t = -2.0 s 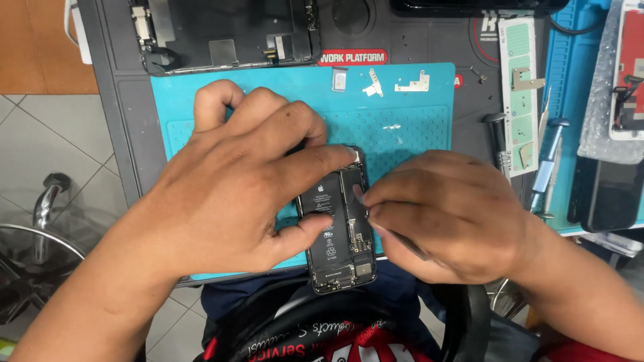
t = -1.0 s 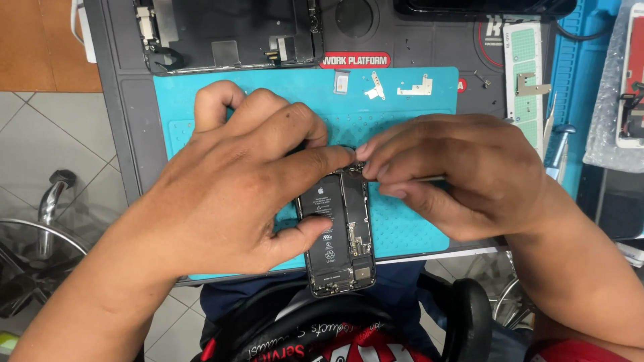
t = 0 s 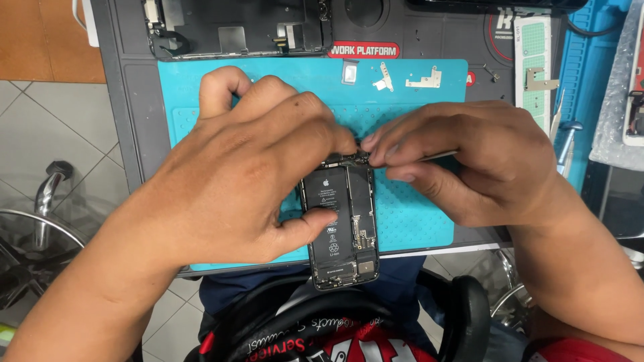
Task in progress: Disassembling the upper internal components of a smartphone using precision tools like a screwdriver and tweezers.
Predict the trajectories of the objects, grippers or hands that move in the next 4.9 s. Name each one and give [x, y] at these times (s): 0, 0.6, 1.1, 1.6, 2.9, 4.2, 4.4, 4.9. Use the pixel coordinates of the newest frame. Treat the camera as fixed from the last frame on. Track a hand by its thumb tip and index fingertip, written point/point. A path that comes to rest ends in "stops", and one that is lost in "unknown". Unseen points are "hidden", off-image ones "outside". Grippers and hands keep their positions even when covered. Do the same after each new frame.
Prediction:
flat metal pry tool: [428, 157] [428, 151] [420, 175] [422, 170] [360, 175] [354, 178] [357, 176] [415, 178]
left hand: [333, 217]/[338, 153] [335, 204]/[338, 174] [334, 208]/[336, 160] [330, 200]/[347, 165] [330, 211]/[353, 119] [333, 208]/[355, 128] [335, 210]/[349, 136] [331, 204]/[346, 163]
right hand: [391, 175]/[393, 156] [395, 168]/[396, 153] [396, 183]/[386, 172] [395, 175]/[389, 172] [394, 197]/[387, 186] [374, 213]/[368, 205] [376, 197]/[377, 190] [424, 193]/[429, 194]

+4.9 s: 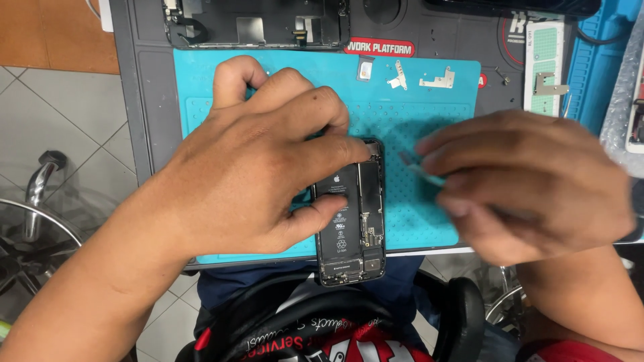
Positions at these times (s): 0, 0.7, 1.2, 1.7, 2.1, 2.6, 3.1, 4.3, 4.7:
flat metal pry tool: [428, 176] [439, 225] stops
black screwdriver with silver cap: [515, 145] [515, 145] [515, 145] [515, 145] [515, 145] [452, 100] [432, 139] [398, 150] [414, 158]
left hand: [342, 199]/[360, 159] [345, 194]/[372, 155] [346, 191]/[355, 163] [293, 125]/[311, 113] [287, 134]/[320, 115] [283, 133]/[324, 129] [278, 137]/[320, 139] [279, 129]/[315, 107] [334, 158]/[321, 159]
right hand: [439, 190]/[442, 192] [469, 195]/[475, 185] [603, 168]/[591, 156] [542, 165]/[545, 176] [516, 164]/[537, 134] [430, 115]/[488, 58] [411, 149]/[482, 114] [411, 141]/[425, 133] [448, 153]/[431, 140]

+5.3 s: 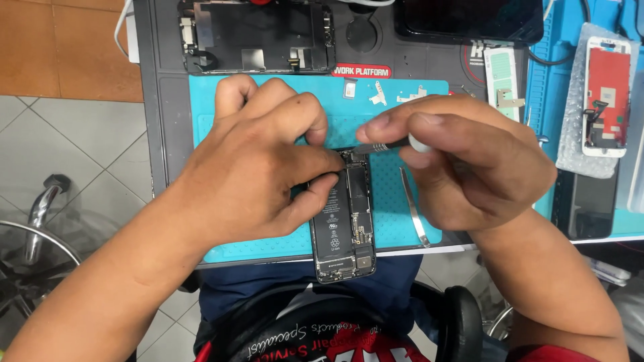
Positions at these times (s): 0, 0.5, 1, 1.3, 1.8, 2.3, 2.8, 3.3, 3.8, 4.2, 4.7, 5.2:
black screwdriver with silver cap: [387, 146] [393, 143] [390, 135] [395, 136] [398, 133] [393, 133] [390, 135] [387, 139] [385, 146] [347, 174] [303, 167] [303, 170]
left hand: [335, 178]/[329, 177] [329, 179]/[352, 171] [327, 181]/[353, 171] [327, 180]/[351, 173] [327, 182]/[350, 174] [328, 184]/[335, 187] [313, 170]/[313, 170] [310, 169]/[316, 168] [328, 171]/[330, 153] [344, 177]/[349, 159] [340, 172]/[337, 160] [337, 171]/[340, 161]
right hand: [417, 140]/[421, 122] [384, 162]/[419, 129] [400, 142]/[419, 116] [405, 139]/[427, 113] [406, 139]/[430, 108] [401, 142]/[425, 113] [399, 142]/[421, 114] [398, 144]/[419, 117] [395, 153]/[422, 130] [428, 214]/[481, 147] [550, 151]/[546, 130] [536, 125]/[539, 146]

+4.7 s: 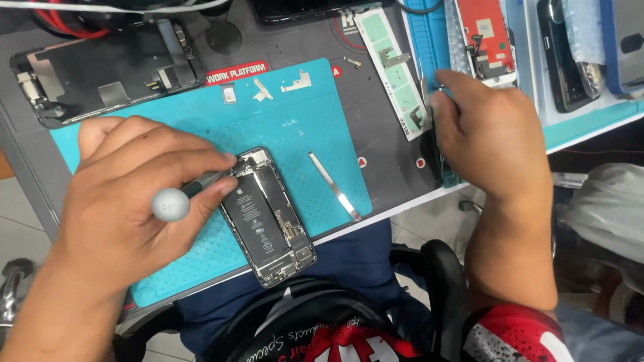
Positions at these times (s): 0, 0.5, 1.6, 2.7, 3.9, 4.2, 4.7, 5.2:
black screwdriver with silver cap: [196, 187] [193, 191] [195, 172] [189, 169] [192, 170] [190, 171] [186, 170] [182, 172]
long metal tweezers: [425, 90] [428, 91] [393, 126] [313, 140] [296, 162] [302, 158] [305, 143] [311, 117]
left hand: [235, 181]/[228, 170] [229, 181]/[227, 171] [216, 178]/[211, 172] [211, 172]/[196, 162] [203, 166]/[196, 169] [206, 168]/[196, 167] [208, 170]/[199, 164] [210, 173]/[210, 161]
right hand: [447, 96]/[440, 77] [432, 74]/[443, 92] [397, 123]/[449, 103] [260, 163]/[264, 141] [242, 168]/[251, 154] [244, 166]/[252, 154] [245, 161]/[254, 146] [251, 153]/[257, 141]

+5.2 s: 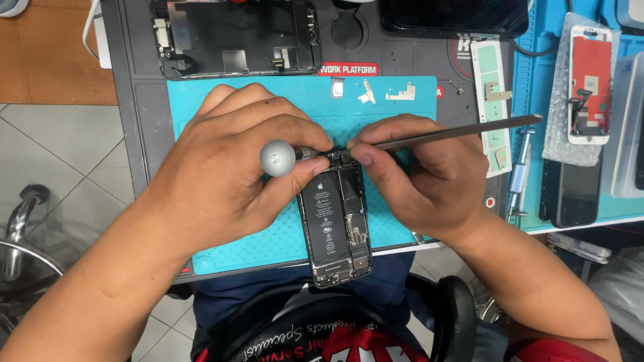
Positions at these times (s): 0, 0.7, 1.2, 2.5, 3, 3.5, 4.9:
long metal tweezers: [443, 135] [437, 161] [427, 175] [435, 167] [434, 176] [482, 140] [577, 97]
right hand: [360, 152]/[367, 142] [355, 161]/[363, 150] [354, 167]/[362, 156] [357, 165]/[367, 157] [354, 166]/[363, 156] [381, 137]/[387, 133] [517, 149]/[566, 90]

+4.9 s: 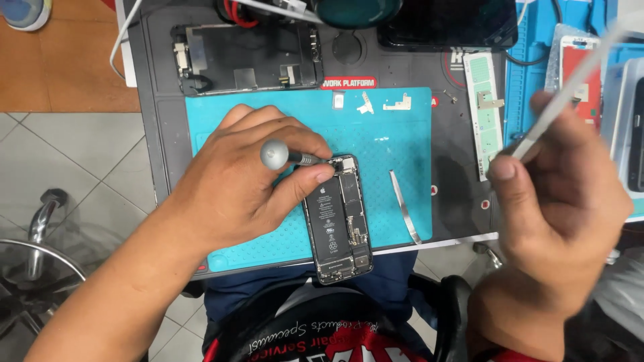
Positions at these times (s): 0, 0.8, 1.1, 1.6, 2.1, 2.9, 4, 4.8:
black screwdriver with silver cap: [295, 158] [313, 165] [333, 163] [408, 118] [391, 143] [394, 152] [401, 156] [399, 158]
left hand: [327, 172]/[323, 160] [336, 193]/[323, 178] [340, 189]/[322, 170] [337, 190]/[333, 174] [333, 200]/[334, 186] [321, 185]/[320, 175] [315, 186]/[337, 171] [315, 185]/[341, 173]
right hand: [501, 156]/[544, 102] [447, 205]/[450, 180] [330, 188]/[328, 161] [396, 131]/[435, 99] [378, 155]/[433, 135] [388, 160]/[439, 143] [390, 169]/[434, 151] [387, 174]/[429, 152]

